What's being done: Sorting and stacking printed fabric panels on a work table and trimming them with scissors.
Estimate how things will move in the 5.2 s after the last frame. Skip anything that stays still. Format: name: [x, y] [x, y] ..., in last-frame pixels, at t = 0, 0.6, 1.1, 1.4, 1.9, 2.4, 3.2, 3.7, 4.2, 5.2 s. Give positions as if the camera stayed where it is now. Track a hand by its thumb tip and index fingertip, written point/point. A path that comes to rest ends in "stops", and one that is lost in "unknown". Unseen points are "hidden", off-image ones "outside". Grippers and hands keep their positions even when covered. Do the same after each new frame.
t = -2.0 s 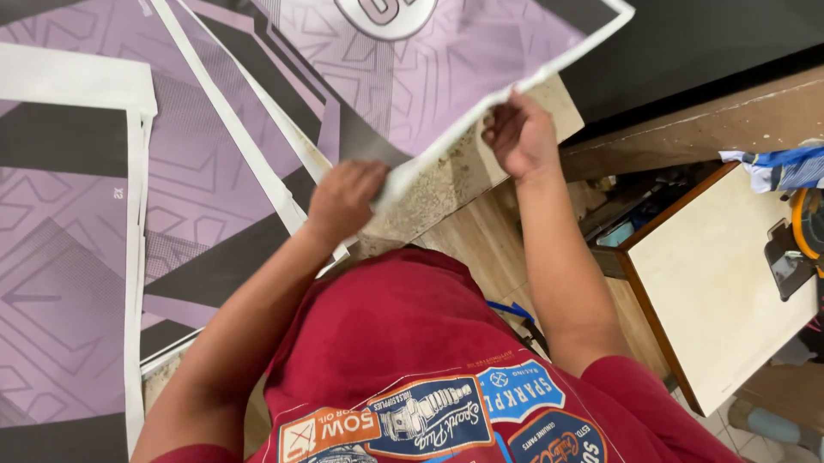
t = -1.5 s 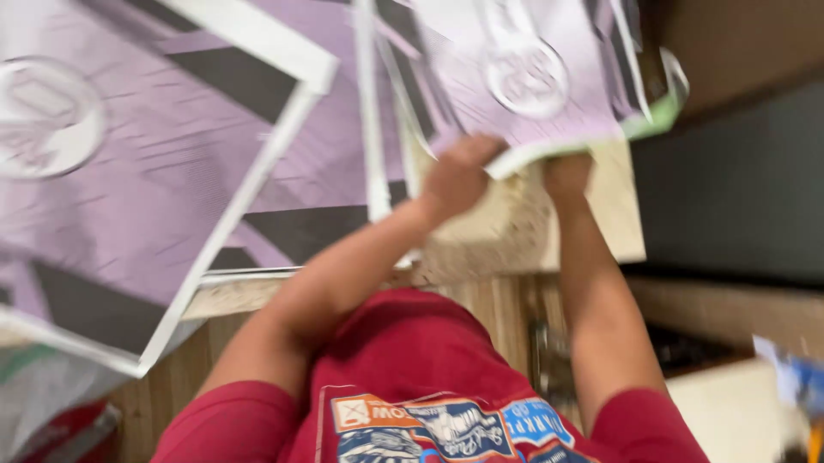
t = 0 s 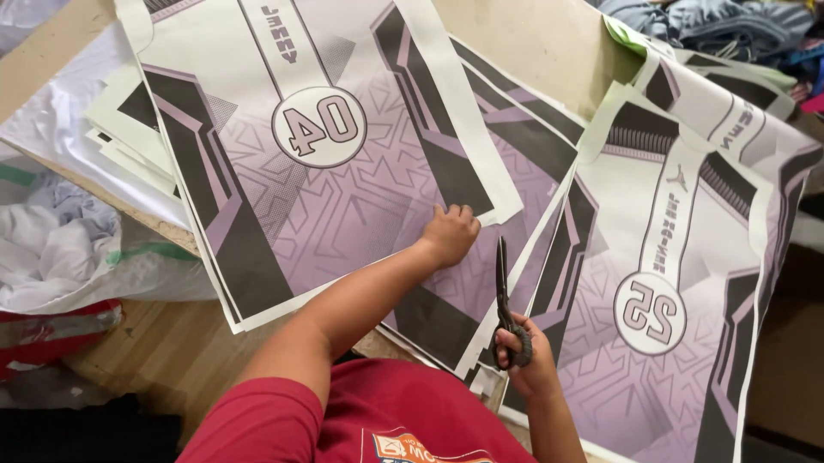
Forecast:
purple jersey panel number 04: [313, 116] [338, 142] [342, 145] [341, 150] [334, 155] [324, 157] [291, 90] [304, 107] [311, 117] [356, 117]
black scissors: [507, 315] [509, 271] [512, 259] [508, 270] [491, 256] [468, 199] [457, 42] [524, 6] [527, 41] hidden
white paper strip: hidden hidden hidden hidden hidden hidden [467, 195] [467, 195] [467, 170] outside
left hand: [465, 230]/[467, 224] [453, 229]/[455, 222] [475, 211]/[473, 215] [479, 227]/[471, 236] [474, 269]/[463, 277] [454, 294]/[445, 298] [336, 339]/[337, 347] unknown
right hand: [500, 333]/[506, 318] [516, 289]/[512, 281] [513, 278]/[514, 266] [504, 292]/[509, 274] [490, 281]/[495, 269] [464, 216]/[470, 214] [450, 46]/[454, 55] [512, 23]/[527, 13] [468, 86]/[480, 99] outside

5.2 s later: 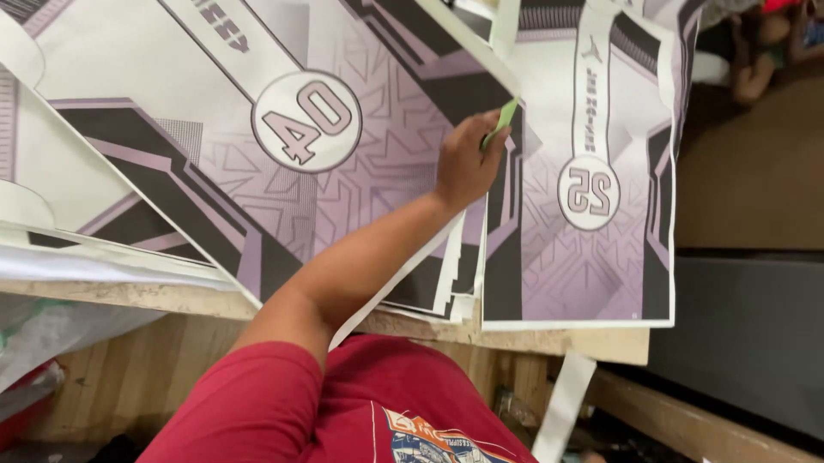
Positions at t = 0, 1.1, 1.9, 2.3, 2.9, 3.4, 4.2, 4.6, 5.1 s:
purple jersey panel number 04: [277, 103] [460, 180] [652, 231] [646, 218] [619, 234] [585, 235] stops
white paper strip: [563, 409] hidden [490, 403] [490, 403] hidden hidden hidden hidden hidden
purple jersey panel number 1: [71, 180] [71, 180] [71, 180] [71, 180] [71, 180] [305, 155] [294, 166] [262, 171] [293, 164]
left hand: [508, 133]/[500, 131] [311, 279]/[301, 277] [519, 175]/[514, 166] [508, 163]/[500, 152] [474, 240]/[466, 230] [369, 304]/[375, 287] [379, 292]/[376, 277] [329, 230]/[328, 232] [389, 264]/[389, 264]
right hand: [567, 446]/[573, 448] [501, 201]/[500, 191] [616, 319]/[627, 319] [613, 314]/[607, 320] [604, 311]/[602, 323] [451, 285]/[460, 274] [445, 265]/[451, 258] [453, 280]/[462, 270] [448, 266]/[458, 256]

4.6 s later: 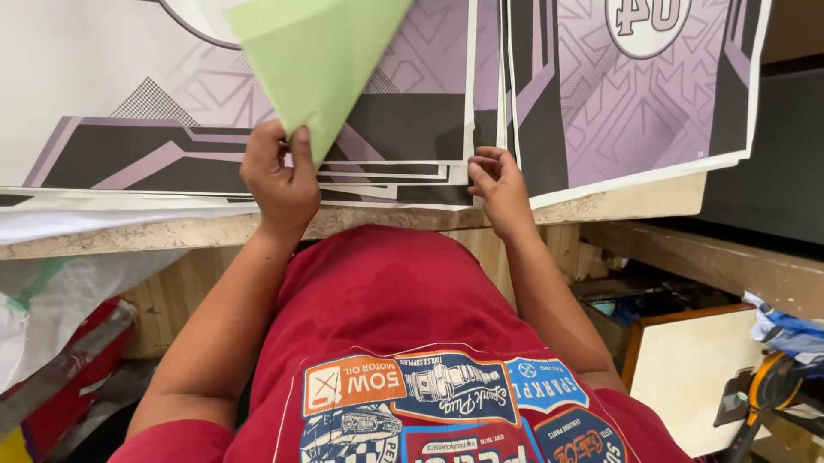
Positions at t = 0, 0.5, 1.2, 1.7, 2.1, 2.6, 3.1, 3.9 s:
purple jersey panel number 1: [180, 64] [227, 51] outside outside outside outside [235, 13] outside
left hand: [302, 131]/[302, 134] [390, 159]/[391, 159] [412, 208]/[419, 166] [377, 168]/[381, 145] [375, 195]/[389, 183] [403, 219]/[400, 192] [232, 196]/[261, 169] [122, 143]/[110, 153]
right hand: [474, 163]/[482, 149] [465, 147]/[475, 132] [472, 142]/[479, 121] [409, 140]/[423, 99] [503, 107]/[469, 98] [442, 112]/[446, 108] [512, 118]/[506, 133] [501, 121]/[502, 123]

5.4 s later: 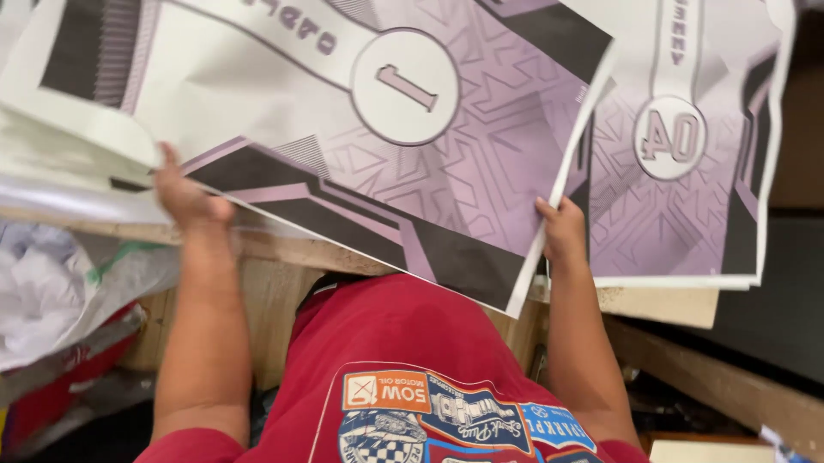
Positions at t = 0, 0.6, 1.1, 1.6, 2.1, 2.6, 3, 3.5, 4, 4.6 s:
purple jersey panel number 1: [380, 84] [520, 145] [682, 188] [717, 125] [700, 121] [688, 160] [679, 183] [700, 130] stops
purple jersey panel number 12: hidden [349, 44] [349, 44] [349, 44] [349, 44] [349, 44] [349, 44] [349, 44] [339, 77] [299, 55]
left hand: [157, 146]/[173, 152] [261, 103]/[244, 78] unknown
right hand: [539, 199]/[541, 198] [673, 295]/[677, 301] [736, 358]/[744, 360] [673, 282]/[685, 292] [655, 276]/[652, 284] [644, 274]/[638, 281] [635, 270]/[631, 278] [551, 221]/[554, 225] [495, 202]/[502, 199] [505, 180]/[500, 182]

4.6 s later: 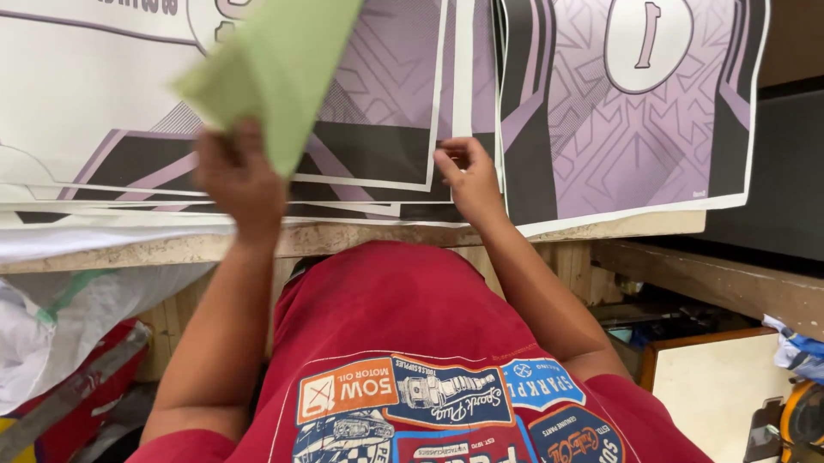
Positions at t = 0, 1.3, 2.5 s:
purple jersey panel number 12: [193, 51] [250, 28] [255, 29]
left hand: [262, 130]/[260, 141] [378, 200]/[389, 188] [387, 204]/[394, 192]
right hand: [440, 150]/[438, 152] [412, 193]/[411, 188] [520, 189]/[521, 193]

